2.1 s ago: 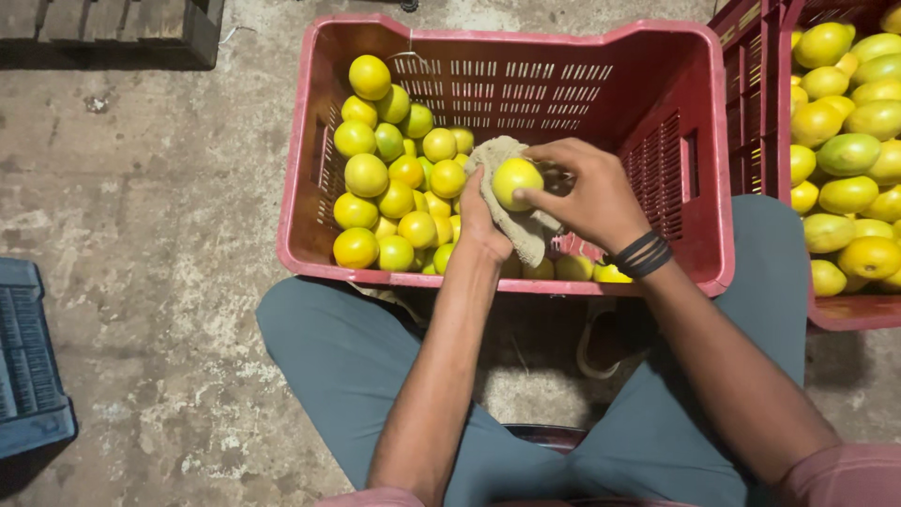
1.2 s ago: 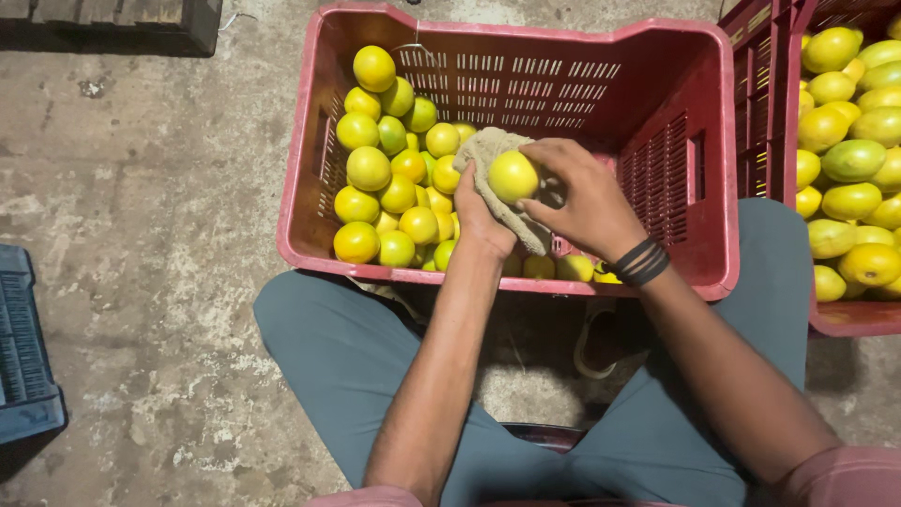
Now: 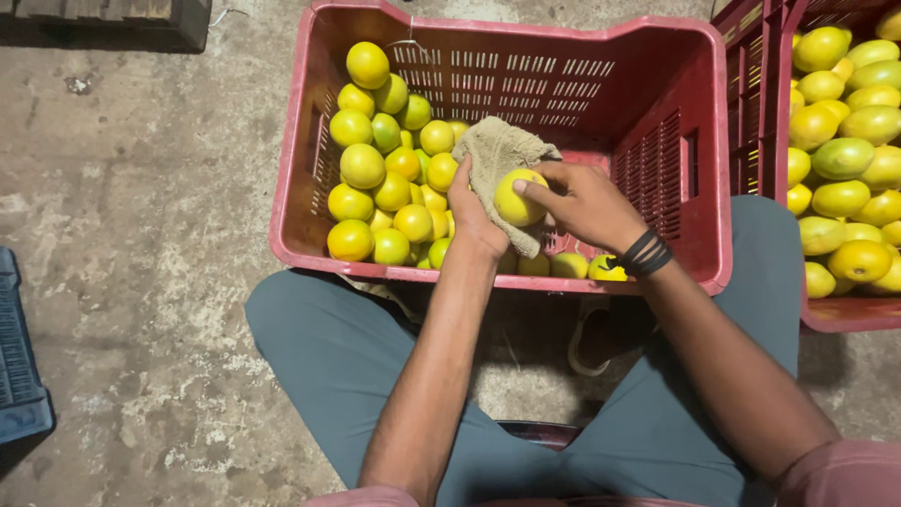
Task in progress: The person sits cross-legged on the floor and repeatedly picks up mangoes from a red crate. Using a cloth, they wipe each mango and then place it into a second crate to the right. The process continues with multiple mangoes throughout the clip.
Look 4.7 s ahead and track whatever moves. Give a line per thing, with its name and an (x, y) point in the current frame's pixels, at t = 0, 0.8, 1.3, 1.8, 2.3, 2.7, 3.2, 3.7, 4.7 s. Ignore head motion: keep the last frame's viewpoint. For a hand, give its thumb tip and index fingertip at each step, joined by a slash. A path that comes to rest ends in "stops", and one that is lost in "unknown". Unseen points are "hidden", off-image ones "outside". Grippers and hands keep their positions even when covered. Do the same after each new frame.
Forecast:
beige cloth: (503, 169) (503, 149) (493, 158) (495, 159) (502, 140) (492, 154) (496, 161) (499, 150) (521, 157)
yellow mango: (521, 197) (508, 192) (516, 186) (510, 167) (510, 192) (507, 166) (510, 165) (520, 185) (538, 199)
left hand: (465, 156)/(502, 141) (456, 150)/(496, 132) (454, 148)/(492, 128) (456, 146)/(498, 126) (457, 144)/(505, 133) (454, 146)/(490, 124) (457, 150)/(496, 131) (462, 146)/(498, 130) (480, 144)/(518, 130)
right hand: (521, 193)/(525, 176) (521, 184)/(512, 176) (513, 200)/(518, 161) (519, 200)/(522, 136) (516, 185)/(513, 173) (511, 200)/(515, 141) (526, 166)/(528, 136) (510, 204)/(517, 156) (529, 202)/(533, 170)

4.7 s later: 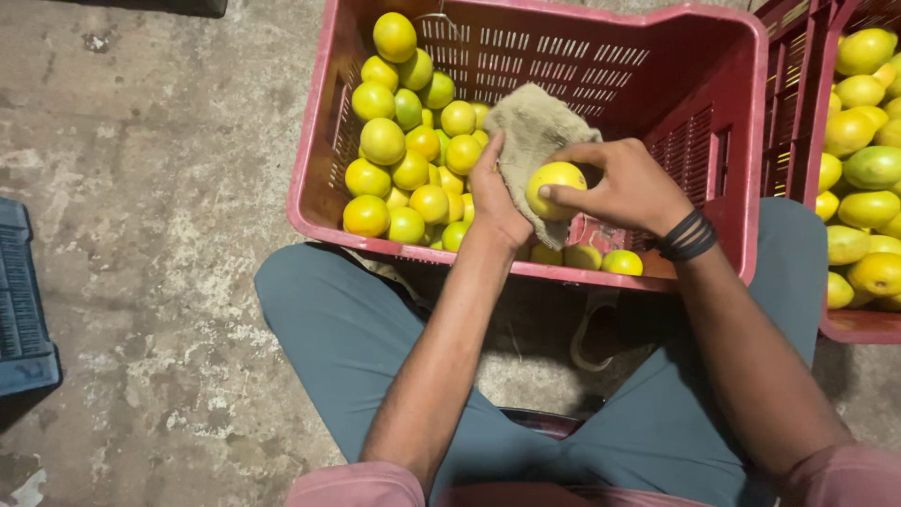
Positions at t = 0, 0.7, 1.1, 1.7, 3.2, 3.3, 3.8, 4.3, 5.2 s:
beige cloth: (541, 146) (537, 149) (520, 164) (523, 157) (466, 131) (470, 134) (496, 138) (532, 158) (527, 153)
yellow mango: (556, 190) (547, 187) (535, 166) (540, 180) hidden hidden hidden hidden hidden
golden yellow mango: hidden hidden hidden hidden hidden hidden (586, 111) (554, 180) (547, 183)
left hand: (499, 131)/(539, 118) (497, 134)/(547, 131) (488, 143)/(526, 127) (484, 144)/(526, 128) (406, 124)/(439, 95) (409, 125)/(440, 95) (438, 129)/(472, 98) (495, 147)/(534, 126) (485, 147)/(527, 125)
right hand: (548, 192)/(554, 160) (556, 193)/(548, 159) (541, 183)/(547, 135) (547, 194)/(559, 165) (521, 201)/(519, 180) (511, 210)/(505, 194) (576, 139)/(585, 95) (557, 203)/(551, 159) (558, 183)/(563, 164)

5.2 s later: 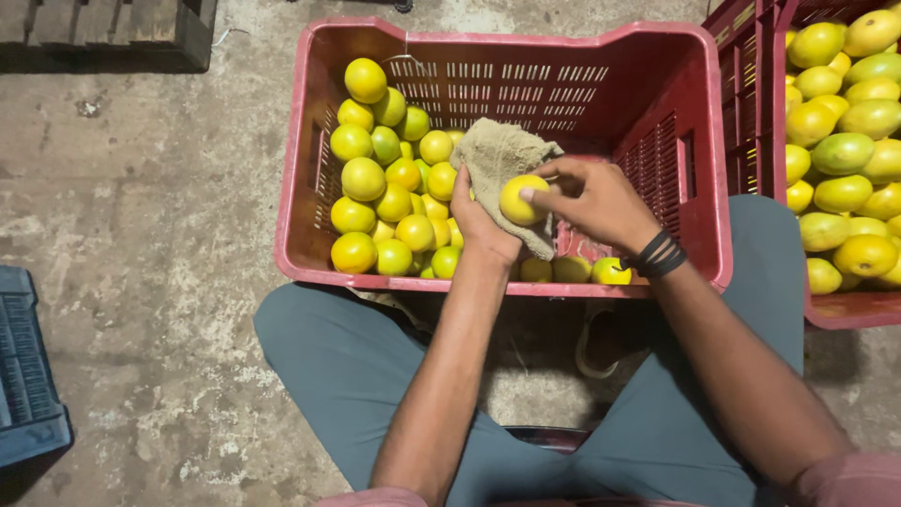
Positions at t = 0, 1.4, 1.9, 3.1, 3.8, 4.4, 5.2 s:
golden yellow mango: (524, 200) (524, 196) (521, 195) (519, 197) (517, 191) (513, 189) (515, 183)
right hand: (530, 201)/(535, 182) (529, 209)/(521, 170) (518, 212)/(522, 175) (521, 215)/(520, 170) (514, 212)/(527, 166) (512, 209)/(513, 165) (523, 209)/(531, 158)

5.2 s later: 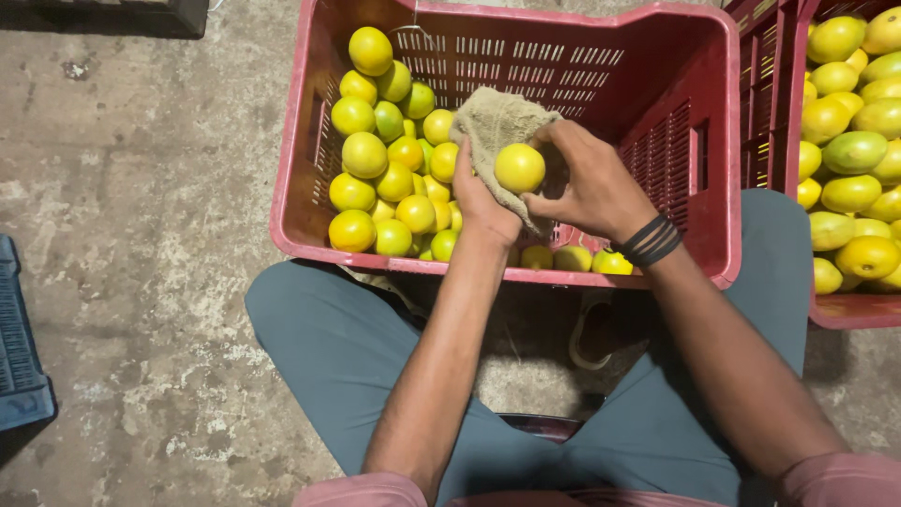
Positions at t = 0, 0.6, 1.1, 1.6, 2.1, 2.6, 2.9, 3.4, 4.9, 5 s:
beige cloth: (503, 142) (508, 154) (513, 159) (519, 169) (510, 178) (509, 161) (513, 173) (529, 182) (533, 172) (520, 171)
golden yellow mango: (520, 168) (526, 170) (534, 146) (546, 147) (533, 156) (531, 169) (536, 166) (546, 138) hidden hidden
left hand: (463, 138)/(502, 117) (475, 144)/(518, 132) (485, 137)/(525, 125) (493, 144)/(536, 133) (480, 152)/(518, 136) (481, 145)/(522, 132) (483, 147)/(524, 136) (503, 146)/(540, 137) (486, 148)/(525, 134) (469, 149)/(506, 130)
right hand: (528, 195)/(538, 141) (528, 194)/(537, 138) (538, 178)/(545, 128) (548, 182)/(547, 128) (537, 188)/(544, 134) (535, 196)/(530, 141) (532, 192)/(537, 133) (543, 174)/(537, 112) (885, 55)/(889, 42) (887, 45)/(881, 32)

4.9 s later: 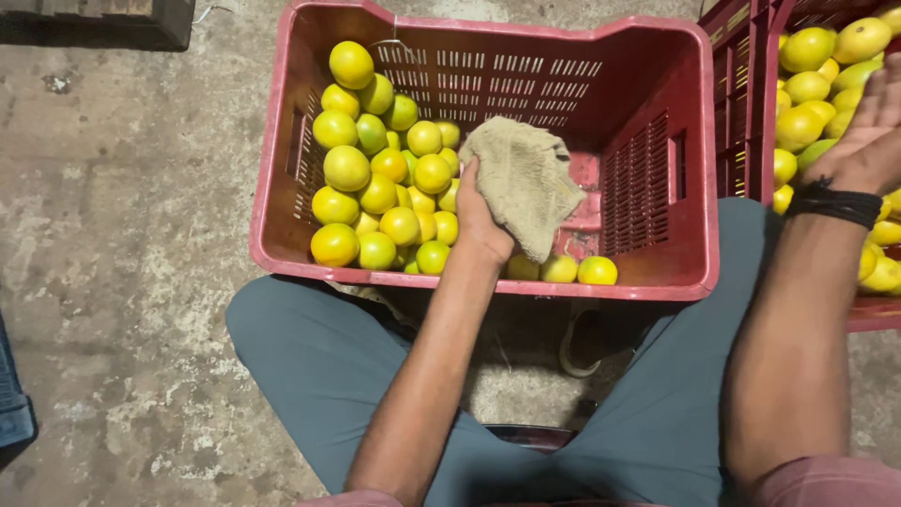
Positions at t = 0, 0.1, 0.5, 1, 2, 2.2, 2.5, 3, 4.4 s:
beige cloth: (521, 180) (508, 180) (437, 150) (371, 147) (468, 169) (481, 170) (473, 171) (476, 170) (452, 167)
yellow-green mango: hidden hidden (484, 263) (491, 262) (525, 129) (478, 177) (490, 190) (487, 178) (476, 190)
left hand: (474, 157)/(512, 144) (457, 159)/(493, 140) (382, 146)/(415, 117) (320, 174)/(339, 124) (405, 160)/(443, 126) (427, 167)/(463, 138) (429, 167)/(462, 139) (440, 160)/(480, 141) (416, 173)/(451, 145)
right hand: (858, 66)/(861, 53) (859, 56)/(853, 43) (644, 88)/(652, 50) (510, 270)/(500, 259) (543, 167)/(527, 102) (507, 200)/(502, 130) (491, 212)/(488, 161) (488, 202)/(492, 150) (478, 208)/(472, 164)

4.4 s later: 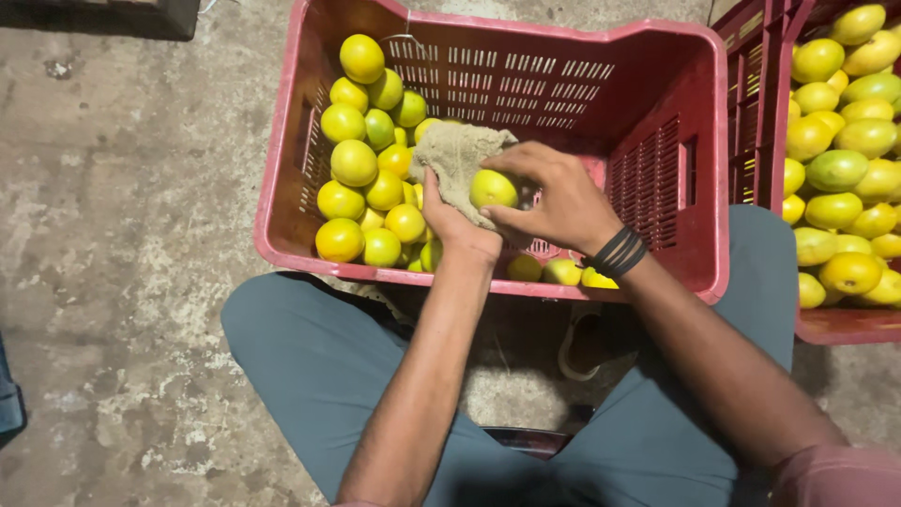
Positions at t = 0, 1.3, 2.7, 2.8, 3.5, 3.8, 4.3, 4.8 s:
beige cloth: (463, 168) (476, 177) (478, 175) (469, 178) (476, 176) (497, 174) stops
left hand: (427, 172)/(463, 145) (433, 173)/(468, 146) (432, 167)/(464, 141) (427, 171)/(459, 143) (426, 174)/(463, 141) (438, 160)/(487, 140) (456, 146)/(505, 138) (457, 155)/(496, 142)
right hand: (493, 209)/(489, 165) (500, 209)/(488, 160) (510, 171)/(523, 182) (506, 187)/(505, 164) (518, 186)/(527, 164) (501, 185)/(526, 177) (504, 198)/(514, 157) (507, 207)/(501, 154)

